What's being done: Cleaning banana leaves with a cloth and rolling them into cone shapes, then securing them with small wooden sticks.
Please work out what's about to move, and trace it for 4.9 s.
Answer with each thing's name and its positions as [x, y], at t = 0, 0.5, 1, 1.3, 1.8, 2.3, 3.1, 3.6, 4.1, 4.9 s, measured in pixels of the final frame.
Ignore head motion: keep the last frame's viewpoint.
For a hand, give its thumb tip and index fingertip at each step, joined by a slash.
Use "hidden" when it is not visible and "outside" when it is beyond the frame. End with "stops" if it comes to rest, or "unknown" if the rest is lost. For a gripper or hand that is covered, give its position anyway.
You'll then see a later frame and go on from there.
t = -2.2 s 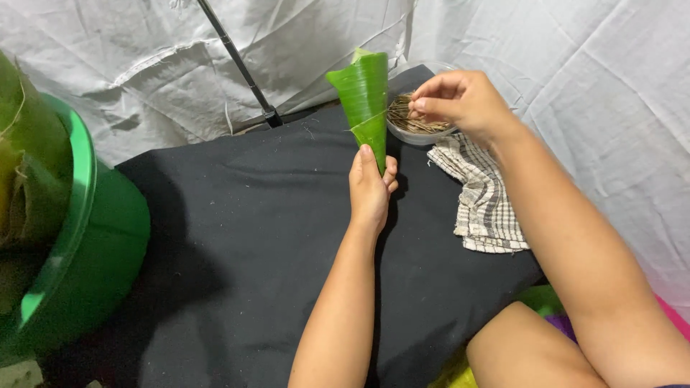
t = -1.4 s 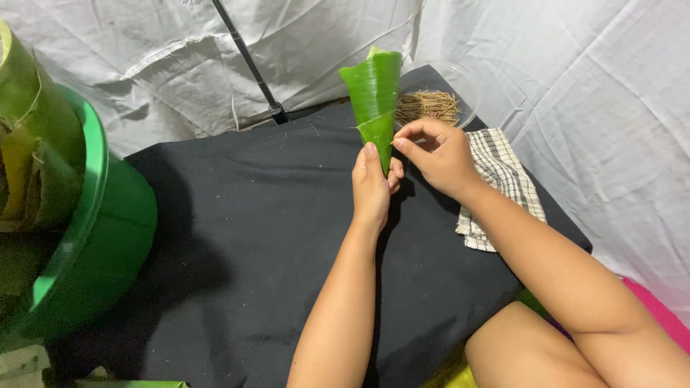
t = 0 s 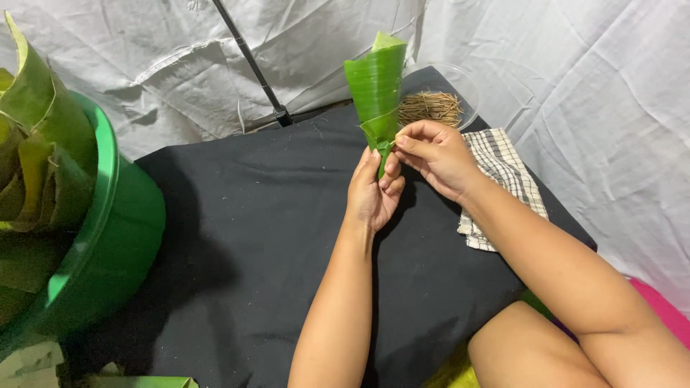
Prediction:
rolled banana leaf cone: [377, 97] [372, 104] [381, 101] [410, 106] [383, 153] [364, 184] outside outside outside outside
curled dark green leaf piece: [151, 383] [151, 383] [151, 383] [151, 383] [151, 383] [151, 383] [151, 383] [151, 383] [151, 383] outside
left hand: [378, 150]/[386, 133] [374, 153]/[380, 139] [378, 143]/[390, 147] [367, 145]/[391, 157] [333, 147]/[344, 148] [330, 156]/[321, 159] outside outside outside outside
right hand: [400, 138]/[401, 135] [393, 147]/[391, 136] [414, 132]/[410, 115] [410, 127]/[457, 57] [391, 178]/[389, 169] [390, 186]/[363, 167] unknown

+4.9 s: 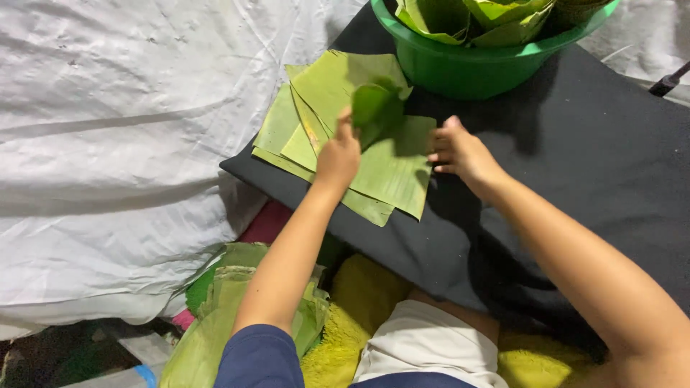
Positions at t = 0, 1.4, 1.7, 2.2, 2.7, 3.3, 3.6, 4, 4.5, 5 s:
glossy banana leaf with yellow edge: [394, 167] outside outside outside outside outside outside outside outside outside
checkered cloth: outside outside outside outside [613, 201] outside outside outside outside outside
curled dark green leaf piece: [375, 110] [410, 151] stops
left hand: [349, 140]/[347, 108] [531, 242]/[525, 222] [524, 226]/[529, 200] [527, 233]/[535, 195] [527, 233]/[529, 204] [526, 233]/[528, 200] [515, 253]/[538, 230] [552, 215]/[553, 216] [524, 190]/[545, 185] [521, 240]/[512, 195]
right hand: [451, 117]/[435, 134] outside outside outside [573, 206]/[571, 198] outside outside [677, 325]/[686, 279] outside outside

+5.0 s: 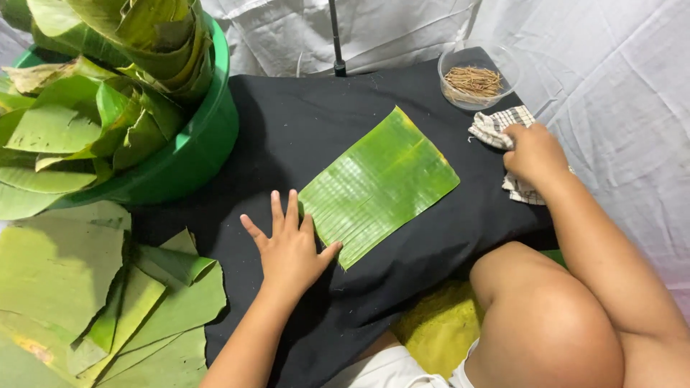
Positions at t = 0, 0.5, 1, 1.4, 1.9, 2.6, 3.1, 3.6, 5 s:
glossy banana leaf with yellow edge: [379, 188] [379, 188] [379, 188] [379, 188] [369, 188] [384, 188] [370, 213] [370, 186] [364, 217]
checkered cloth: [515, 149] [329, 210] [410, 147] [500, 162] [509, 164] stops
left hand: [338, 245]/[303, 215] [334, 254]/[307, 229] [340, 252]/[306, 220] [343, 265]/[346, 227] [355, 275]/[347, 221] [317, 224]/[322, 204] [319, 221]/[329, 208] [301, 212]/[267, 200] [356, 254]/[343, 215]
right hand: [515, 155]/[507, 133] [322, 225]/[309, 203] [420, 154]/[399, 137] [487, 163]/[478, 137] [439, 185]/[430, 183] [446, 132]/[448, 127] [427, 152]/[418, 158] [385, 191]/[386, 188] [400, 169]/[399, 173]

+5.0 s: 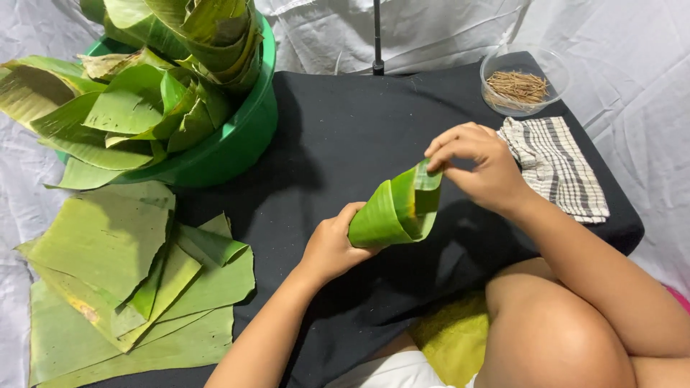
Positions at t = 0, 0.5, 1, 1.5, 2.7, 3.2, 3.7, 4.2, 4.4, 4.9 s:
glossy banana leaf with yellow edge: [395, 210] [388, 195] [399, 194] [400, 194] [381, 188] [391, 197] [408, 180] [461, 91] [459, 47] [463, 53]
left hand: [380, 249]/[369, 210] [350, 220]/[353, 186] [347, 225]/[358, 186] [349, 221]/[356, 185] [390, 234]/[367, 191] [359, 198]/[395, 228] [385, 225]/[382, 200] [401, 153]/[420, 171] [416, 108]/[438, 114] [433, 113]/[457, 121]
right hand: [431, 167]/[430, 170] [462, 126]/[453, 122] [417, 173]/[413, 175] [419, 175]/[410, 175] [393, 223]/[393, 170] [397, 248]/[392, 185] [394, 227]/[401, 174] [493, 96]/[499, 82] [511, 87]/[511, 79] [484, 111]/[486, 110]

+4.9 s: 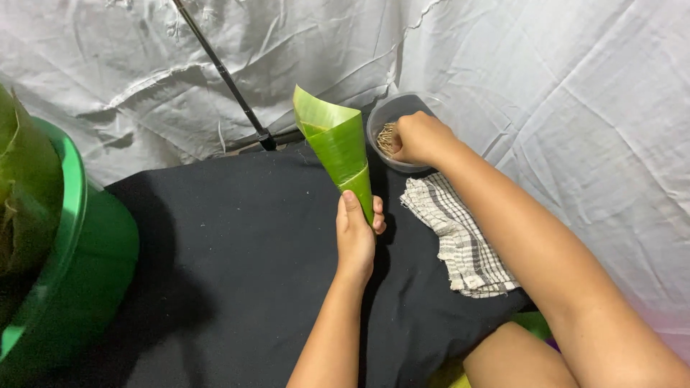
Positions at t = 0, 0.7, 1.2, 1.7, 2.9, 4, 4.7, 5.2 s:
glossy banana leaf with yellow edge: [341, 149] [333, 150] [335, 149] [337, 142] [348, 143] [353, 139] [349, 142] [355, 142]
small wooden stick: hidden [411, 128] [374, 169] [361, 181] [374, 180] [376, 176] [370, 185] [369, 181]
left hand: [340, 188]/[370, 187] [335, 186]/[366, 188] [331, 184]/[367, 179] [336, 184]/[366, 191] [347, 191]/[367, 179] [354, 192]/[370, 178] [356, 196]/[374, 183] [354, 191]/[372, 189]
right hand: [401, 156]/[403, 154] [421, 137]/[412, 128] [375, 170]/[384, 146] [367, 181]/[367, 179] [386, 163]/[381, 167] [385, 159]/[383, 164] [374, 167]/[374, 171] [377, 173]/[374, 179]

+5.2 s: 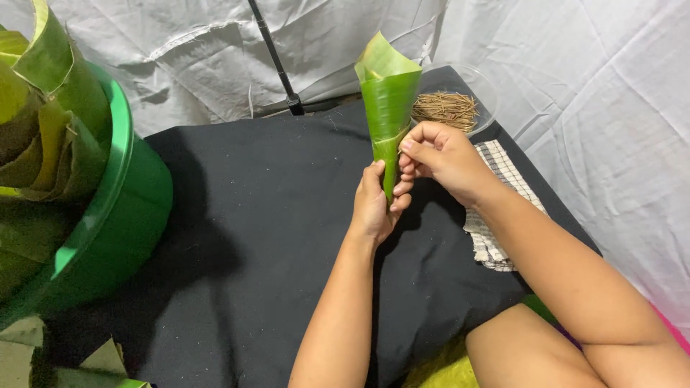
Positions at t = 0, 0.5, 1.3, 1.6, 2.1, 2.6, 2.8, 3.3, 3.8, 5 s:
glossy banana leaf with yellow edge: [387, 110] [381, 105] [424, 113] [395, 142] [359, 187] [362, 192] [361, 193] [384, 170] outside outside
left hand: [382, 160]/[401, 160] [401, 161]/[401, 157] [379, 166]/[361, 142] [326, 155]/[345, 149] [321, 163]/[344, 136] [319, 159]/[339, 139] [322, 164]/[343, 136] [347, 158]/[357, 151] [5, 270]/outside outside
right hand: [407, 143]/[404, 148] [406, 141]/[405, 134] [440, 118]/[515, 58] [399, 179]/[390, 171] [388, 221]/[418, 174] [395, 195]/[381, 138] [399, 198]/[368, 167] [408, 156]/[387, 145] outside outside

